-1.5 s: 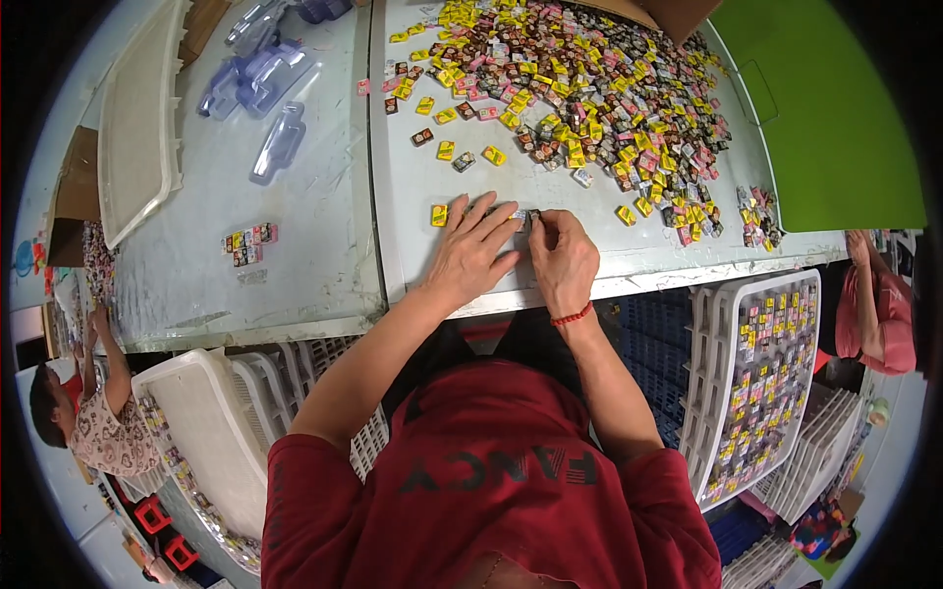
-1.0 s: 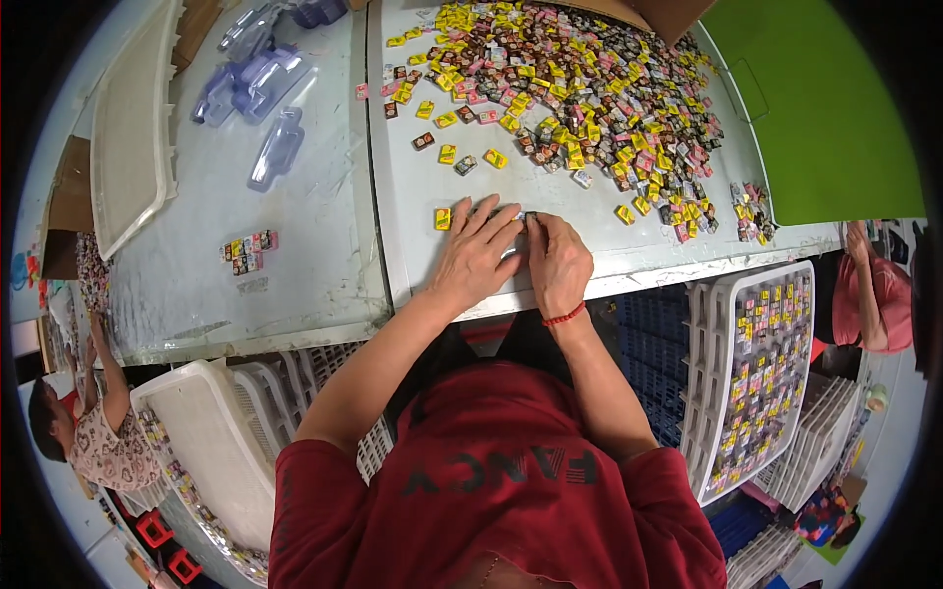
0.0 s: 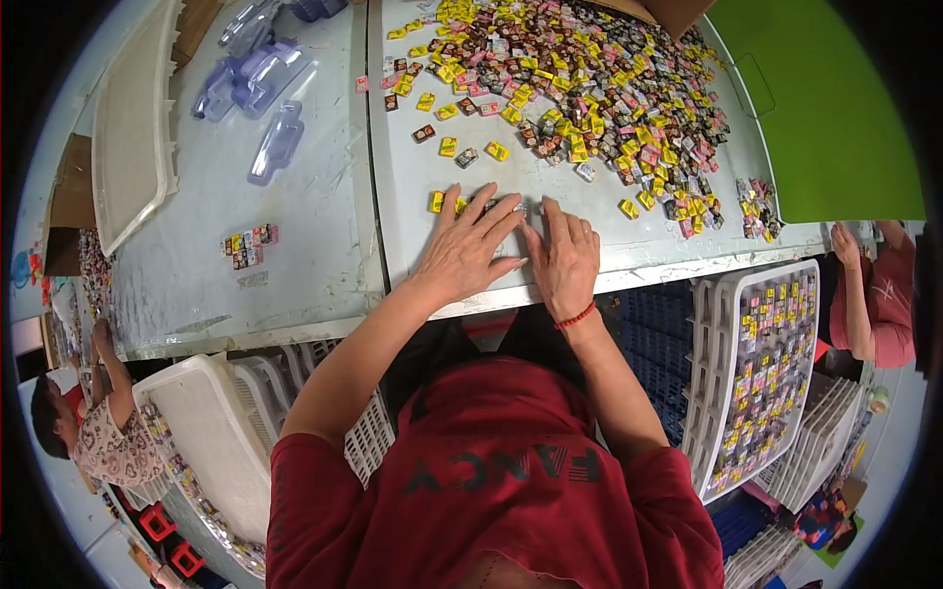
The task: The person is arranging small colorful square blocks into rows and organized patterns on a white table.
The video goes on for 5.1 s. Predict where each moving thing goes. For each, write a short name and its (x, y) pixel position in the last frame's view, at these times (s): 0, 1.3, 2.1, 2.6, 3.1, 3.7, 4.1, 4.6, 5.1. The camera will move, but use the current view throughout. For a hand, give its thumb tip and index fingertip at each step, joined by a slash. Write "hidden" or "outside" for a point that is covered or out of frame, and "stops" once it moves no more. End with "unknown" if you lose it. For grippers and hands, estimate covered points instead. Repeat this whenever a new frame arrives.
dark brown block: (536, 209) (558, 215) (517, 211) (523, 213) (520, 212) (520, 210) (522, 210) (521, 209) hidden
yellow block: (438, 202) (438, 202) (438, 202) (425, 199) (415, 198) (404, 192) (398, 189) (401, 192) (437, 212)
left hand: (515, 263)/(516, 215) (511, 253)/(507, 212) (506, 253)/(501, 210) (491, 242)/(480, 192) (420, 213)/(413, 192) (448, 220)/(434, 214) (454, 211)/(445, 209) (410, 200)/(406, 184) (438, 228)/(434, 217)
right hand: (536, 227)/(547, 208) (554, 219)/(560, 204) (521, 215)/(523, 208) (525, 223)/(530, 209) stops

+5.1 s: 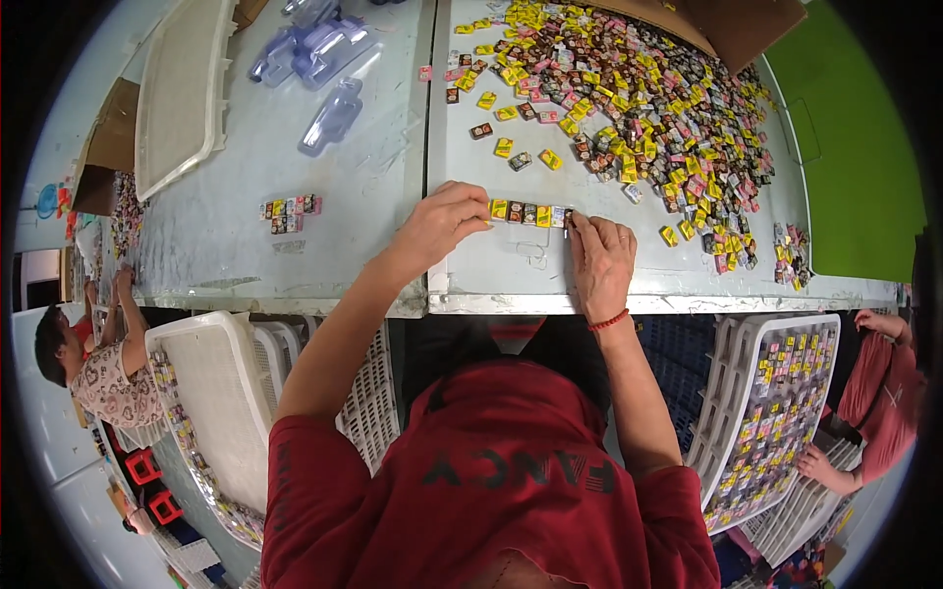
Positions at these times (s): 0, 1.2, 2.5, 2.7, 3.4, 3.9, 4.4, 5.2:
yellow block: hidden hidden (647, 225) (645, 221) (569, 154) (485, 159) (454, 186) (517, 230)
silver-gray block: hidden hidden (681, 244) (680, 244) (672, 231) (632, 196) hidden hidden
left hand: (483, 225)/(481, 213) (664, 249)/(664, 232) (646, 236)/(650, 220) (642, 225)/(647, 211) (578, 133)/(583, 133) (479, 146)/(488, 148) (458, 194)/(455, 179) (509, 239)/(512, 227)

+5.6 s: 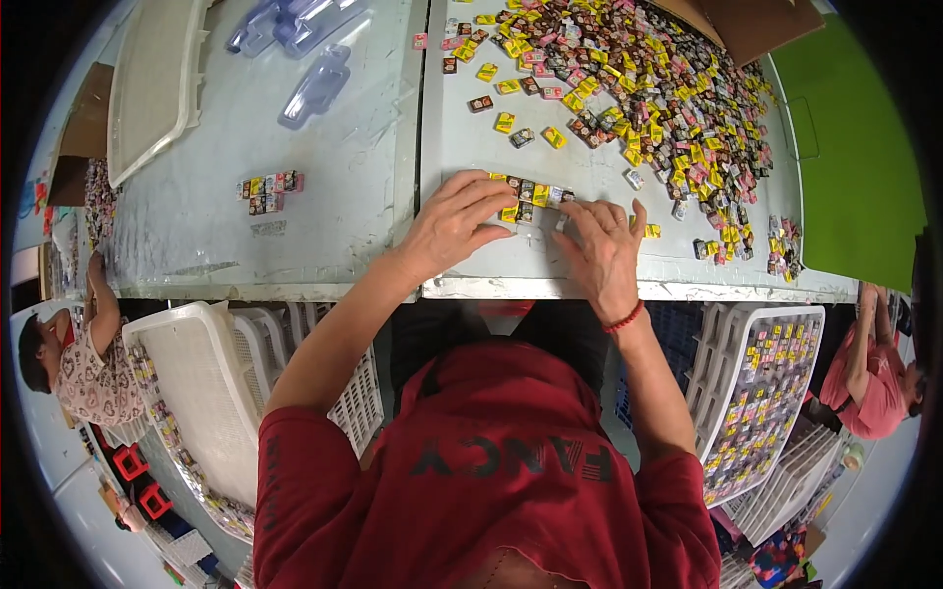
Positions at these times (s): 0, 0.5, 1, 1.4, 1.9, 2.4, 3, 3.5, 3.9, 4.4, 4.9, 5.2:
clear plastic tray with colorful blocks: (529, 199) (529, 199) (529, 199) (529, 199) (529, 199) (529, 199) (529, 199) (529, 199) (514, 209) (272, 174) (271, 182) (262, 190)
clear plastic blister tray: hidden hidden hidden hidden hidden hidden hidden hidden hidden (345, 131) (345, 131) (370, 113)
dark brown block: (567, 197) (567, 197) (567, 197) (567, 197) (567, 197) (567, 197) (567, 197) (567, 197) (553, 195) (303, 164) (293, 174) (290, 175)
yellow block: (485, 180) (485, 180) (485, 180) (485, 180) (485, 180) (485, 180) (485, 180) (485, 180) (471, 211) (241, 175) (242, 185) (236, 189)
yellow block: (508, 214) (506, 217) hidden hidden hidden hidden hidden (512, 204) (509, 223) (262, 187) (254, 198) (246, 203)
black block: (525, 214) (525, 214) (525, 214) (525, 214) (525, 214) (525, 214) (525, 214) (525, 214) (516, 226) (272, 187) (270, 195) (268, 199)
silver-gray block: (561, 222) (543, 220) (558, 221) (540, 215) (537, 217) (538, 216) (540, 214) (540, 214) (533, 223) (281, 186) (273, 194) hidden
left hand: (501, 231)/(510, 201) (503, 234)/(509, 207) (511, 231)/(516, 215) (513, 223)/(517, 214) (515, 225)/(520, 216) (516, 222)/(518, 212) (532, 239)/(537, 188) (461, 180)/(459, 166) (476, 178)/(475, 177) (252, 150)/(253, 146) (244, 157)/(238, 157) (365, 117)/(355, 105)
right hand: (562, 235)/(565, 206) (541, 233)/(551, 209) (565, 234)/(572, 214) (550, 217)/(549, 201) (544, 215)/(541, 209) (542, 230)/(542, 210) (544, 230)/(551, 190) (578, 210)/(586, 191) (572, 199)/(570, 191) (319, 168)/(322, 172) (320, 177)/(333, 172) (402, 219)/(403, 211)

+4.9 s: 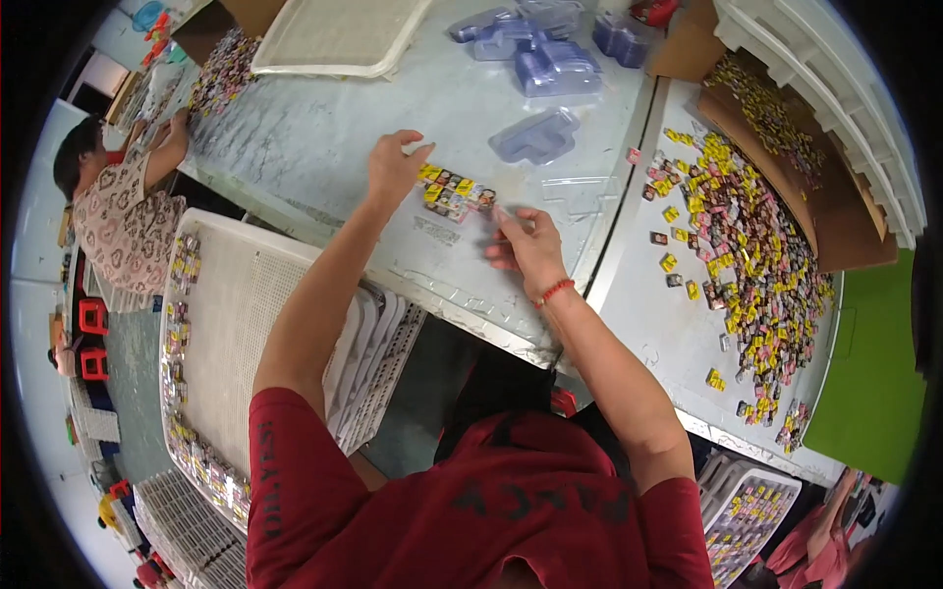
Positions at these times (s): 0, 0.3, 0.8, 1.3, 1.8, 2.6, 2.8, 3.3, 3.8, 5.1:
clear plastic blister tray: (560, 193) (581, 195) (628, 255) (662, 347) stops
brown block: (659, 237) (659, 237) (659, 237) (659, 237) (659, 237) (654, 252) (651, 262) (653, 272) hidden (659, 271)
pink block: hidden hidden hidden (699, 252) (699, 252) (697, 251) (710, 262) hidden hidden (705, 310)
left hand: (430, 146)/(421, 141) (561, 188)/(559, 173) (596, 235)/(605, 221) (648, 284)/(661, 268) (638, 241)/(653, 222) (646, 259)/(654, 245) (641, 270)/(651, 256) (649, 290)/(667, 269) (667, 310)/(688, 292) (631, 238)/(639, 227)
right hand: (503, 216)/(509, 216) (554, 293)/(554, 285) (634, 345)/(632, 337) (697, 347)/(702, 338) (709, 309)/(715, 297) (696, 256)/(695, 247) (702, 267)/(706, 255) (689, 302)/(695, 297) (699, 306)/(700, 293) (692, 260)/(699, 255)

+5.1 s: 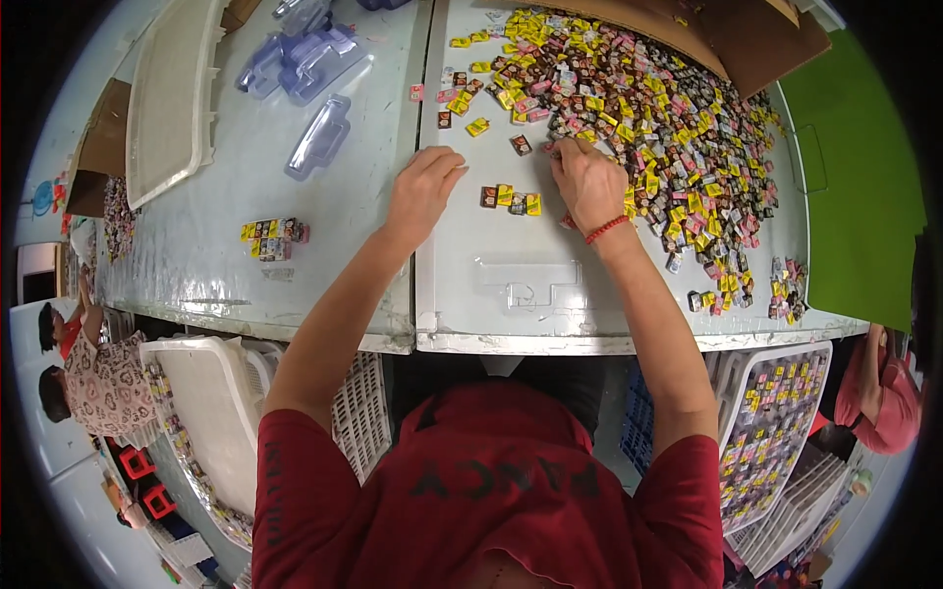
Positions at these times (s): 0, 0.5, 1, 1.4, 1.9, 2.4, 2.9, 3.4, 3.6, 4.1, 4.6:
brown block: (488, 196) (488, 196) (488, 196) (488, 196) (488, 196) (488, 196) (488, 196) (512, 201) (521, 204) (504, 202) (488, 201)
yellow block: hidden (461, 200) (472, 207) (473, 206) hidden hidden hidden (505, 204) (507, 202) hidden hidden
pink block: (567, 222) (567, 222) (567, 222) (567, 222) (567, 222) (567, 222) (567, 222) (567, 222) (567, 222) (552, 201) (548, 208)
pink block: (550, 146) (595, 236) (571, 220) (571, 216) (566, 218) (571, 211) (571, 211) (571, 211) (571, 211) (567, 205) (563, 208)
silver-gray block: hidden hidden hidden hidden hidden (667, 260) (674, 259) (581, 223) (582, 225) (581, 221) (580, 216)
left hand: (462, 173)/(463, 158) (467, 213)/(468, 183) (484, 222)/(488, 180) (485, 217)/(488, 180) (463, 200)/(461, 172) unknown
right hand: (555, 158)/(562, 148) (598, 240)/(608, 233) (575, 237)/(583, 208) (572, 226)/(577, 200) (566, 230)/(574, 211) (681, 252)/(689, 244) (689, 251)/(701, 241) (584, 234)/(591, 219) (587, 236)/(595, 219) (571, 216)/(583, 190) (588, 237)/(595, 202)

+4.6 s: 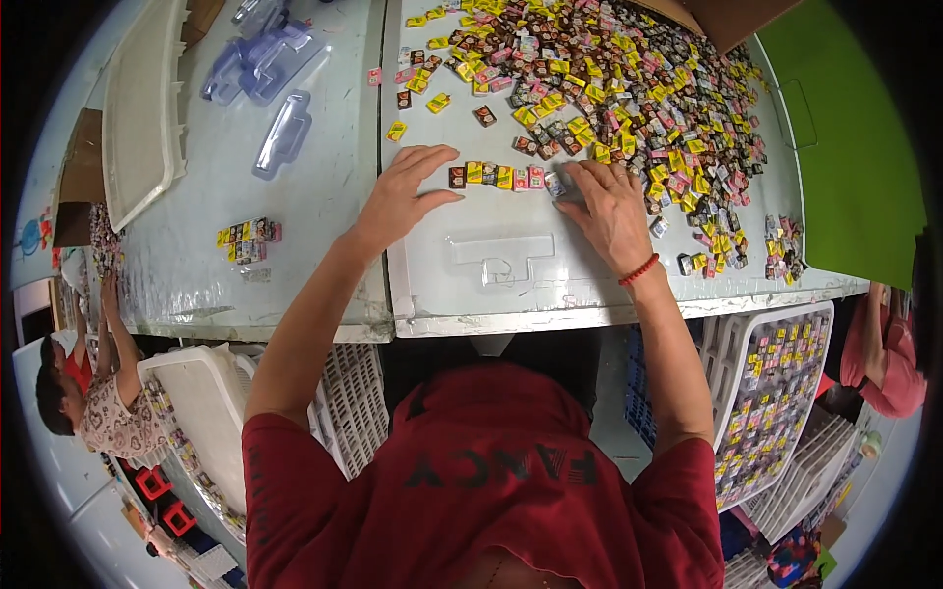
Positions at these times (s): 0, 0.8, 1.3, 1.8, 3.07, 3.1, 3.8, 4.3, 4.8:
brown block: (457, 177) (465, 180) hidden hidden hidden hidden hidden hidden (470, 249)
dark gray block: (491, 174) (495, 178) (493, 230) hidden hidden hidden hidden hidden hidden
yellow block: (505, 178) (509, 179) (507, 231) (490, 246) stops
pink block: (520, 178) (524, 182) (522, 230) (506, 243) (506, 252) stops
pink block: (536, 177) (538, 183) (535, 232) (521, 242) (520, 250) stops
silver-gray block: (554, 183) hidden hidden hidden (535, 251) stops
dark brown block: hidden hidden hidden hidden (545, 259) (560, 252) (545, 237) (546, 236) (542, 244)
left hand: (455, 197)/(459, 153) (484, 197)/(491, 161) (488, 241)/(490, 211) (482, 258)/(478, 242) (517, 308)/(518, 271) (524, 300)/(528, 263) (523, 269)/(527, 246) (518, 260)/(519, 236) (521, 168)/(525, 147)
right hand: (566, 204)/(569, 168) (538, 190)/(537, 163) (537, 240)/(534, 211) (527, 256)/(527, 234) (538, 285)/(536, 264) (552, 275)/(552, 254) (551, 235)/(556, 226) (559, 233)/(562, 224) (560, 161)/(561, 142)

